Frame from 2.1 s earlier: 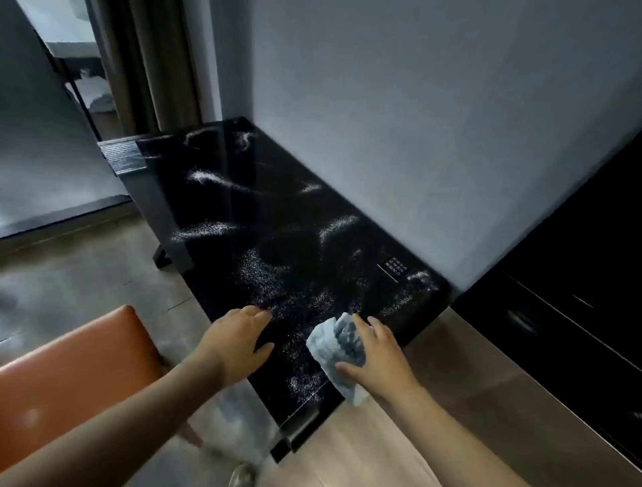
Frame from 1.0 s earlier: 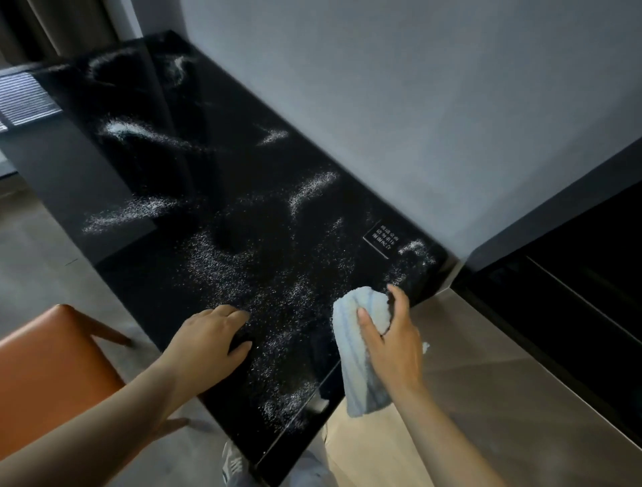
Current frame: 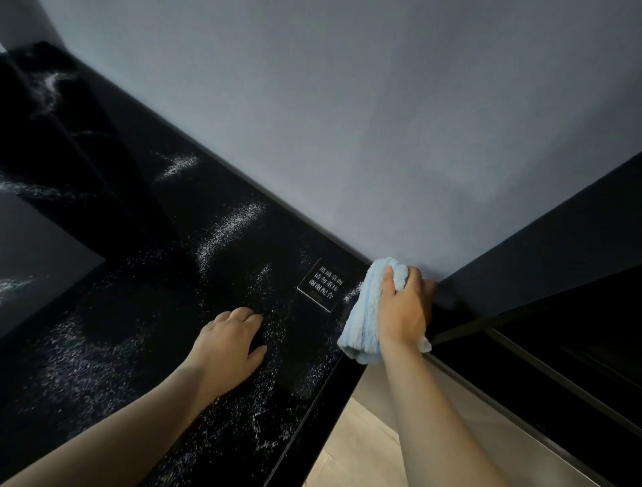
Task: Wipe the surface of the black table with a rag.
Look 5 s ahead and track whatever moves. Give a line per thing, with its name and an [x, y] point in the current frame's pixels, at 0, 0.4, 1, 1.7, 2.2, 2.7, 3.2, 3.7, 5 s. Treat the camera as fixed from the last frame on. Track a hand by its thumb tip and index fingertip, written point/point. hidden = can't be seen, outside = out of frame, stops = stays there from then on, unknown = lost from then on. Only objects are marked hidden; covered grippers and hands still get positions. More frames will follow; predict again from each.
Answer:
light blue rag: [376, 311] [373, 303] [363, 316] [341, 360] [311, 409] [281, 465] outside outside outside
left hand: [272, 337]/[268, 305] [284, 349]/[275, 292] [280, 361]/[273, 296] [280, 369]/[268, 297] [207, 453]/[204, 369] outside/[150, 424] outside/[132, 458] stops
right hand: [392, 270]/[401, 275] [392, 266]/[400, 268] [375, 291]/[384, 288] [352, 325]/[364, 321] [322, 371]/[332, 365] [289, 425]/[301, 409] [266, 464]/[282, 446] outside/[264, 472] outside

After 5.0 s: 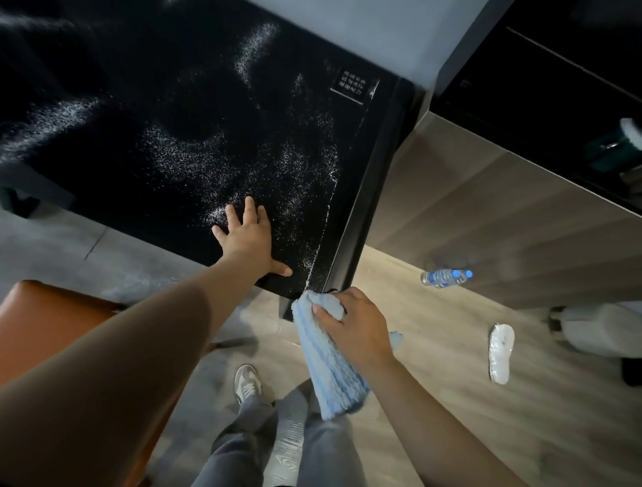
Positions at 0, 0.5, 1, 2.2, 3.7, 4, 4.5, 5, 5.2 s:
light blue rag: [331, 353] [375, 284] [401, 135] [387, 93] [369, 152] [365, 169] [350, 210] [339, 252] [333, 271]
left hand: [291, 272]/[259, 203] [289, 245]/[268, 197] [303, 171]/[279, 139] [313, 163]/[283, 117] [313, 164]/[283, 114] [305, 176]/[276, 132] [275, 238]/[247, 182] [252, 273]/[215, 206] [251, 275]/[213, 212]
right hand: [317, 303]/[321, 299] [373, 229]/[384, 242] [397, 85]/[400, 90] [370, 67]/[380, 61] [342, 132]/[349, 125] [335, 152]/[343, 142] [319, 195]/[327, 180] [304, 237]/[312, 221] [297, 254]/[306, 238]

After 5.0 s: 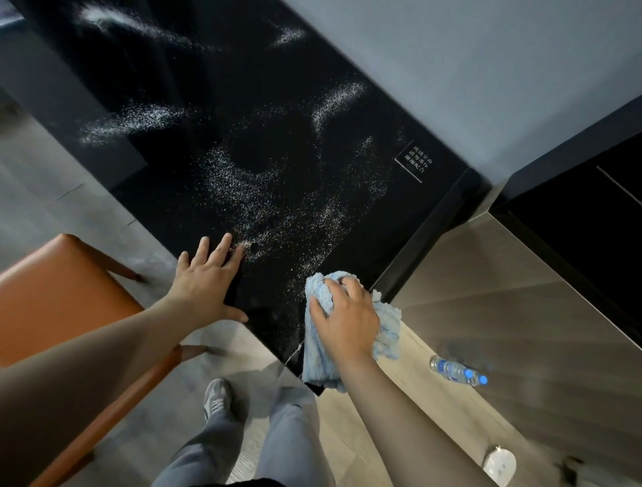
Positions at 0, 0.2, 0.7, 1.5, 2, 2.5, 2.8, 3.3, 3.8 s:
light blue rag: [343, 327] [330, 345] [303, 377] [344, 331] [421, 223] [445, 160] [440, 162] [434, 161] [421, 178]
left hand: [251, 317]/[242, 240] [249, 318]/[239, 244] [249, 318]/[239, 244] [250, 295]/[244, 239] [311, 240]/[301, 189] [330, 212]/[317, 149] stops
right hand: [314, 299]/[328, 285] [300, 314]/[316, 301] [273, 344]/[290, 331] [342, 287]/[358, 274] [423, 182]/[432, 178] [445, 128]/[455, 123] [431, 133]/[438, 126] [414, 134]/[418, 126] [398, 155]/[404, 144]

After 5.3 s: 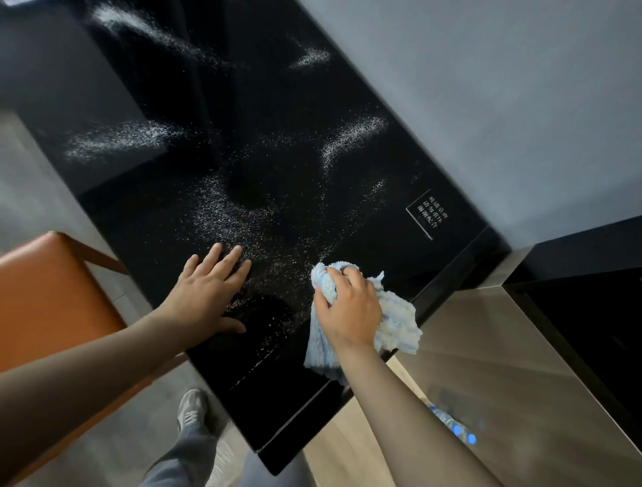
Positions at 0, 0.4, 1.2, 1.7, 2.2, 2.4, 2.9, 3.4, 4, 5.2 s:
light blue rag: [353, 317] [321, 350] [267, 405] [236, 441] [308, 371] [354, 330] [447, 217] [444, 196] [434, 206] [375, 263]
left hand: [250, 325]/[250, 253] [205, 337]/[187, 258] [198, 340]/[181, 260] [198, 339]/[181, 259] [200, 338]/[181, 260] [233, 310]/[217, 238] [315, 236]/[299, 184] [315, 230]/[295, 172] [316, 228]/[297, 171] [298, 228]/[295, 180]
right hand: [319, 289]/[330, 271] [284, 321]/[296, 301] [225, 377]/[238, 353] [196, 414]/[198, 385] [298, 326]/[303, 304] [347, 286]/[354, 266] [444, 178]/[451, 164] [429, 164]/[436, 151] [405, 180]/[409, 167] [336, 237]/[343, 221]

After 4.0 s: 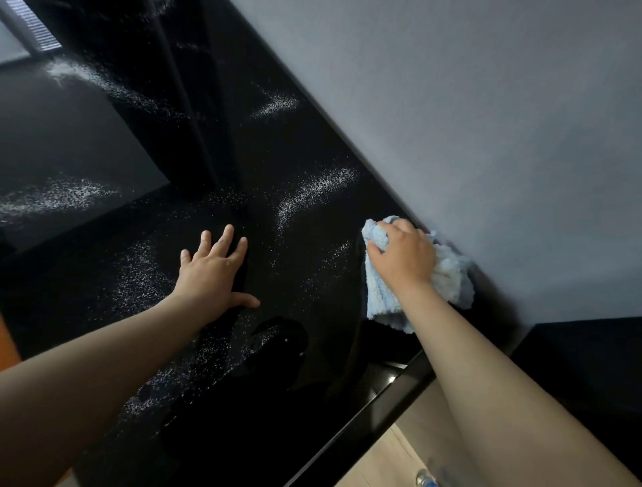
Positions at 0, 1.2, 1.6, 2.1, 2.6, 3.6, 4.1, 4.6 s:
light blue rag: [407, 273] [327, 349] [292, 381] [221, 437] [161, 486] outside [234, 452] [381, 290]
left hand: [261, 301]/[243, 232] [234, 305]/[237, 245] [162, 364]/[173, 295] [87, 392]/[101, 312] [89, 390]/[102, 310] [84, 390]/[103, 308] [112, 366]/[127, 294] [221, 287]/[223, 229]
right hand: [373, 242]/[380, 226] [283, 314]/[294, 293] [248, 347]/[261, 321] [175, 403]/[190, 373] [115, 451]/[136, 415] outside/[73, 459] [236, 388]/[262, 359] [377, 238]/[388, 220]

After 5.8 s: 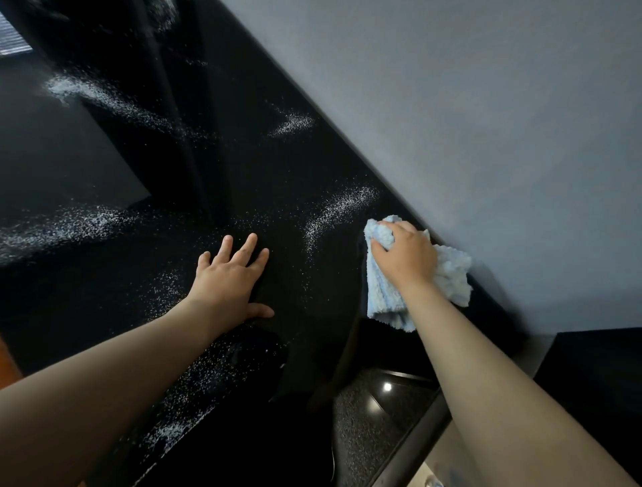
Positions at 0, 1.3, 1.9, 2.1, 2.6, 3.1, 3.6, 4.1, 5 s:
light blue rag: [407, 273] [327, 353] [250, 431] [229, 453] outside outside outside outside [360, 369]
left hand: [275, 310]/[267, 243] [193, 356]/[193, 288] [97, 415]/[93, 328] [99, 416]/[93, 328] [97, 413]/[93, 328] [88, 411]/[96, 326] [73, 417]/[92, 329] [74, 414]/[96, 335] [195, 281]/[206, 228]
right hand: [376, 241]/[381, 225] [284, 327]/[291, 299] [198, 409]/[211, 370] [174, 431]/[190, 388] [128, 476]/[148, 428] outside/[89, 478] outside outside/[212, 447] [370, 296]/[398, 263]

